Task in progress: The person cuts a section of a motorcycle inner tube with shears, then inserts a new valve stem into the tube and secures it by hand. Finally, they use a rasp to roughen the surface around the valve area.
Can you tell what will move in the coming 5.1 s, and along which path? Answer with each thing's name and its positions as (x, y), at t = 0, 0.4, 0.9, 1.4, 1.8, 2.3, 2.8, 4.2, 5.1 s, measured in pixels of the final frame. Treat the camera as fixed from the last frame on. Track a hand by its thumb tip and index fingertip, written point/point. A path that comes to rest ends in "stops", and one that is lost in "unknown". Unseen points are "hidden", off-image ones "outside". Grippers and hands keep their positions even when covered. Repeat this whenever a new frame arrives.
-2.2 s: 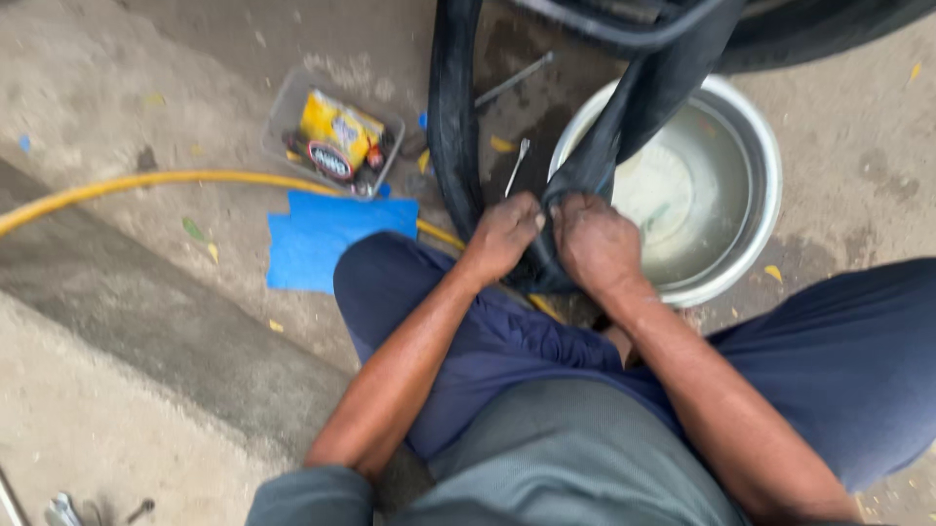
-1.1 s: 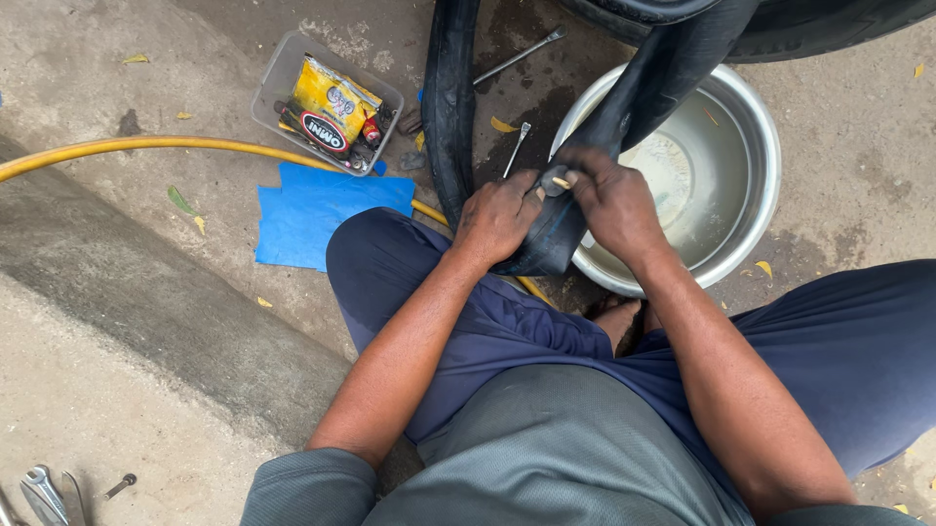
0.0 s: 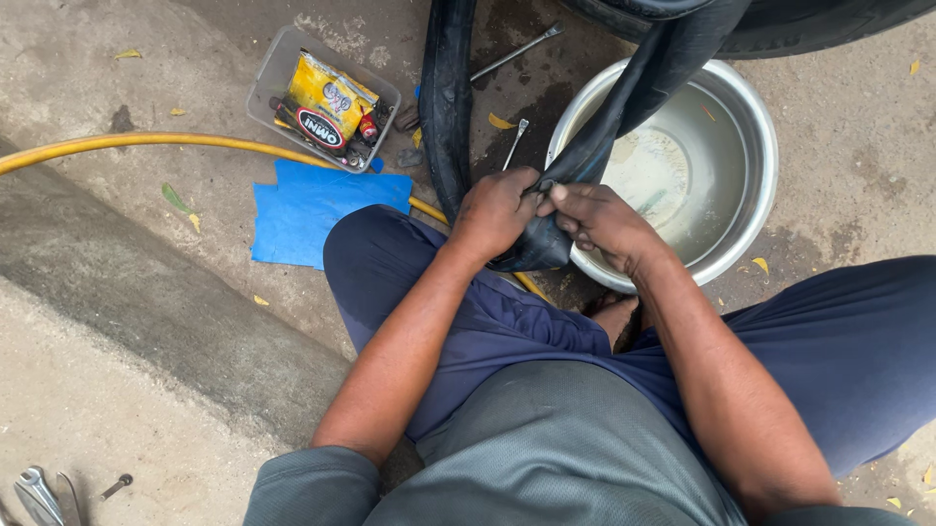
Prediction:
brass valve stem: (546, 196) (548, 194) (545, 205) (551, 200) (566, 209) (552, 200) hidden (554, 190) (552, 205)
large grey metal washer: hidden hidden hidden hidden (556, 214) (549, 199) hidden (553, 189) hidden
left hand: (539, 195)/(535, 189) (542, 190)/(533, 193) (538, 208)/(535, 196) (547, 205)/(525, 209) (557, 219)/(531, 217) (540, 207)/(523, 205) (546, 219)/(533, 214) (538, 194)/(524, 202) (546, 208)/(529, 218)
right hand: (555, 187)/(545, 214) (558, 180)/(547, 218) (553, 204)/(555, 218) (554, 200)/(554, 199) (555, 185)/(567, 216) (554, 209)/(567, 196) (555, 196)/(573, 200) (570, 166)/(559, 201) (561, 209)/(562, 202)

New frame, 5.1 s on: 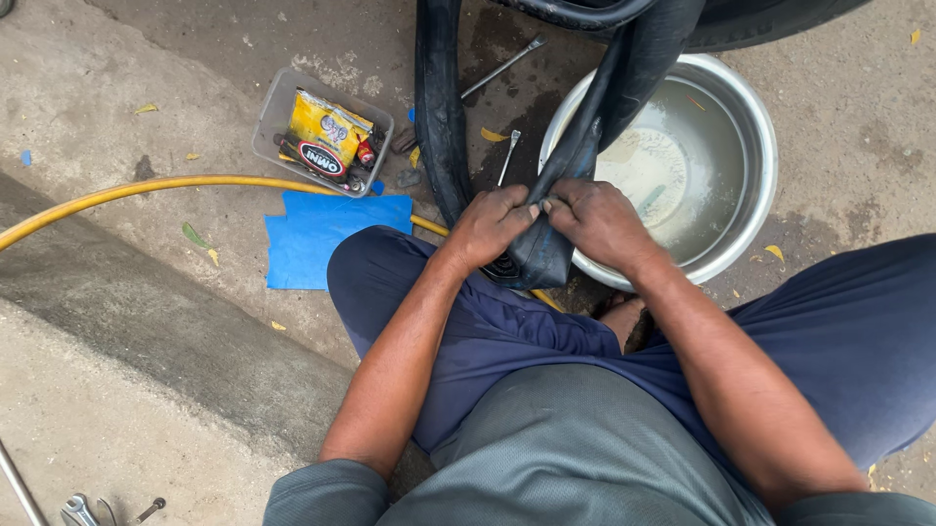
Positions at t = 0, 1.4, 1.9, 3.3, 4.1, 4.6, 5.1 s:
brass valve stem: (543, 206) (533, 198) (557, 215) (550, 199) (548, 219) (552, 204) (547, 179)
large grey metal washer: hidden hidden hidden hidden (548, 211) (543, 204) (549, 181)
left hand: (536, 209)/(522, 221) (528, 204)/(515, 207) (534, 213)/(532, 196) (532, 201)/(515, 216) (536, 215)/(529, 212) (530, 215)/(522, 207) (496, 162)/(516, 176)
right hand: (551, 208)/(553, 202) (543, 191)/(546, 202) (555, 193)/(564, 212) (550, 214)/(555, 195) (552, 210)/(544, 228) (566, 184)/(558, 210) (623, 157)/(580, 176)

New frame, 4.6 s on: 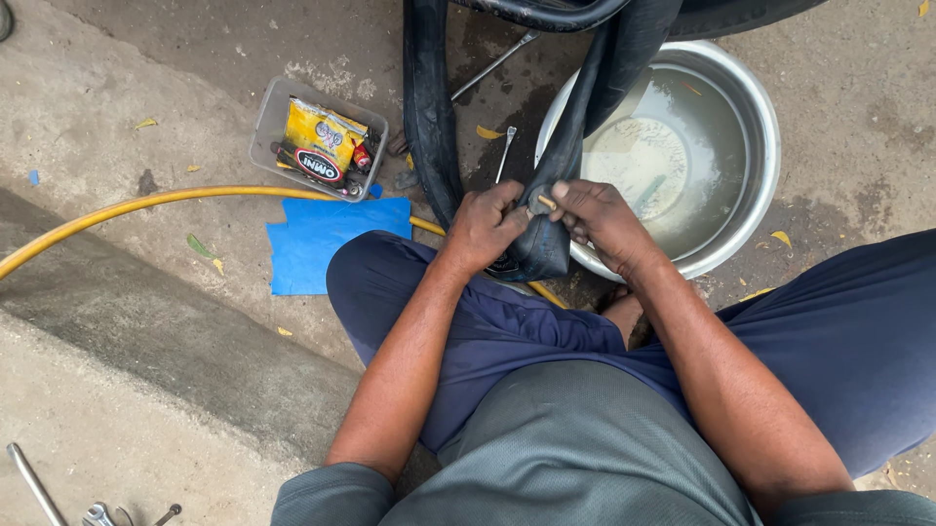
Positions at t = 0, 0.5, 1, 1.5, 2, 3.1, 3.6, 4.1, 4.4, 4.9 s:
black rubber inner tube: (563, 155) (569, 146) (562, 181) (562, 181) (562, 181) (590, 130) (580, 136) (591, 132) stops
brass valve stem: (547, 202) (541, 176) (563, 147) (563, 147) (563, 147) (584, 174) (576, 181) (587, 174) stops
large grey metal washer: (540, 202) (544, 177) (463, 221) (281, 327) (79, 444) stops
small silver valve nut: hidden (592, 190) (461, 190) (277, 302) (77, 424) stops
left hand: (526, 213)/(518, 205) (489, 161)/(511, 174) (432, 172)/(469, 164) (66, 385)/(67, 381) (246, 253)/(221, 227) (563, 169)/(566, 163) (565, 184)/(560, 165) (569, 180)/(562, 174) (572, 179)/(561, 169) (564, 183)/(558, 173)
right hand: (561, 181)/(554, 207) (617, 151)/(575, 172) (474, 181)/(447, 181) (512, 113)/(503, 122) (639, 88)/(629, 95) (607, 166)/(592, 168) (584, 182)/(578, 177) (570, 180)/(581, 176) (589, 170)/(588, 169) (576, 182)/(584, 171)

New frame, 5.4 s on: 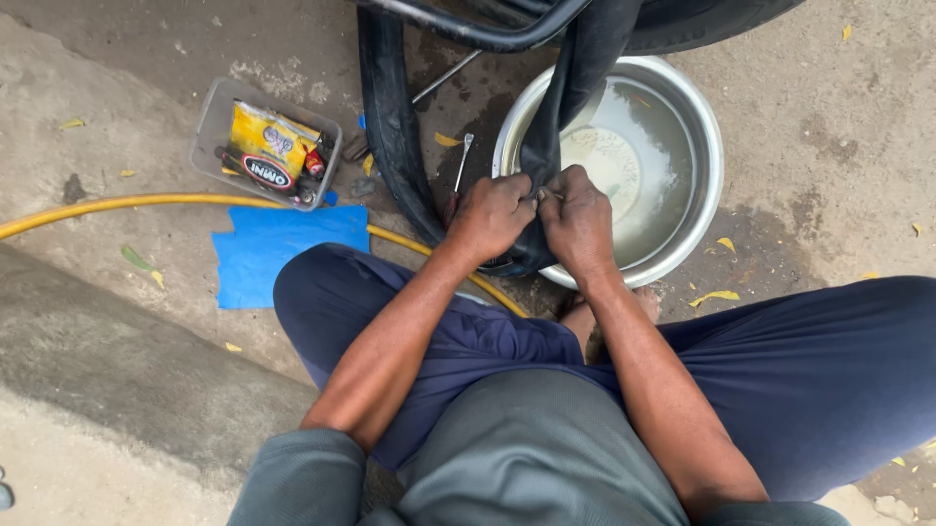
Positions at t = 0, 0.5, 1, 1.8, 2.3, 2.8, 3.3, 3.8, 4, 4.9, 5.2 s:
black rubber inner tube: (541, 149) (540, 154) (548, 153) (543, 144) (538, 150) (529, 147) (539, 156) (559, 160) (556, 170) (564, 170) (563, 167)
left hand: (534, 202)/(521, 200) (526, 199)/(513, 195) (524, 199)/(520, 191) (528, 195)/(527, 190) (516, 197)/(515, 188) (515, 170)/(526, 189) (541, 178)/(547, 197) (542, 186)/(554, 206) (535, 185)/(551, 203) (541, 189)/(560, 205) (544, 184)/(559, 200)
right hand: (546, 193)/(558, 188) (538, 197)/(544, 196) (542, 194)/(541, 191) (542, 185)/(551, 184) (533, 193)/(540, 183) (537, 191)/(540, 180) (550, 212)/(559, 196) (556, 221)/(563, 200) (573, 210)/(577, 220) (543, 224)/(558, 210) (542, 222)/(561, 209)

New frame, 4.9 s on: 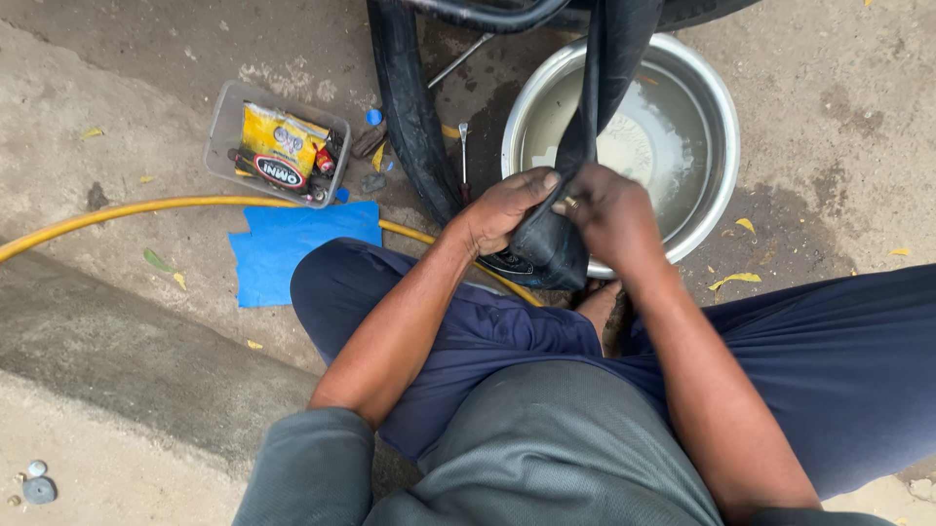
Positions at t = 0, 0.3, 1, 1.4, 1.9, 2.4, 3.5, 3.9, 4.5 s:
brass valve stem: (570, 202) (574, 195) (569, 197) (575, 201) (574, 191) (572, 182) (560, 189) (569, 202) (569, 203)
left hand: (554, 171)/(574, 187) (557, 166)/(573, 183) (557, 170)/(570, 188) (559, 174)/(576, 197) (564, 174)/(585, 199) (552, 159)/(572, 185) (532, 161)/(556, 183) (545, 172)/(572, 199) (542, 177)/(566, 186)
right hand: (557, 206)/(572, 192) (556, 204)/(575, 191) (559, 208)/(575, 190) (561, 211)/(582, 192) (583, 210)/(586, 197) (585, 167)/(598, 195) (564, 213)/(594, 218) (551, 229)/(555, 229) (569, 212)/(554, 216)

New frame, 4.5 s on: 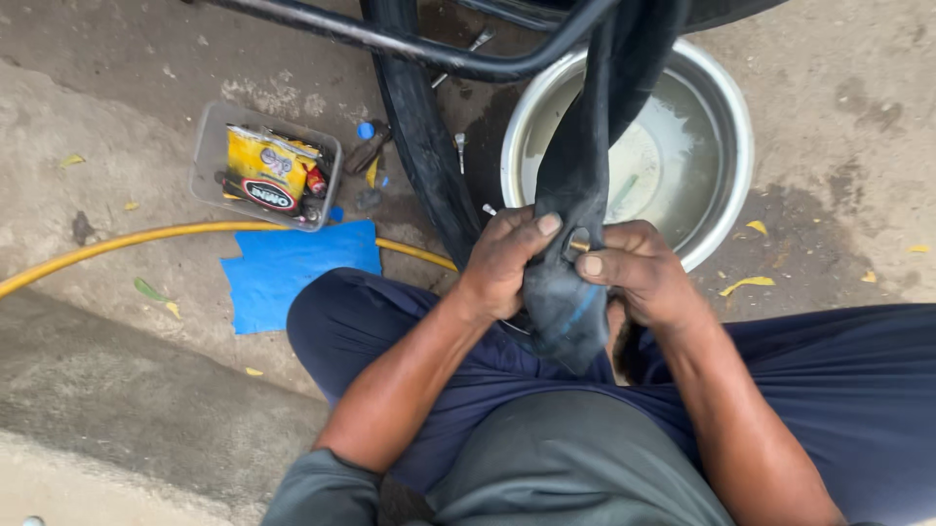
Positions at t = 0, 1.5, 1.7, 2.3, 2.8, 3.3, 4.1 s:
black rubber inner tube: (573, 183) (551, 168) (547, 163) (556, 153) (560, 147) (564, 153) (580, 166)
brass valve stem: (581, 245) (547, 214) (540, 211) hidden hidden hidden hidden
left hand: (551, 219)/(577, 226) (534, 218)/(525, 213) (533, 216)/(526, 209) (526, 222)/(524, 180) (536, 197)/(536, 196) (539, 207)/(535, 206) (561, 213)/(578, 208)
right hand: (581, 258)/(565, 257) (551, 211)/(550, 215) (555, 199)/(543, 204) (544, 203)/(557, 208) (550, 193)/(565, 194) (556, 200)/(574, 200) (583, 217)/(584, 224)

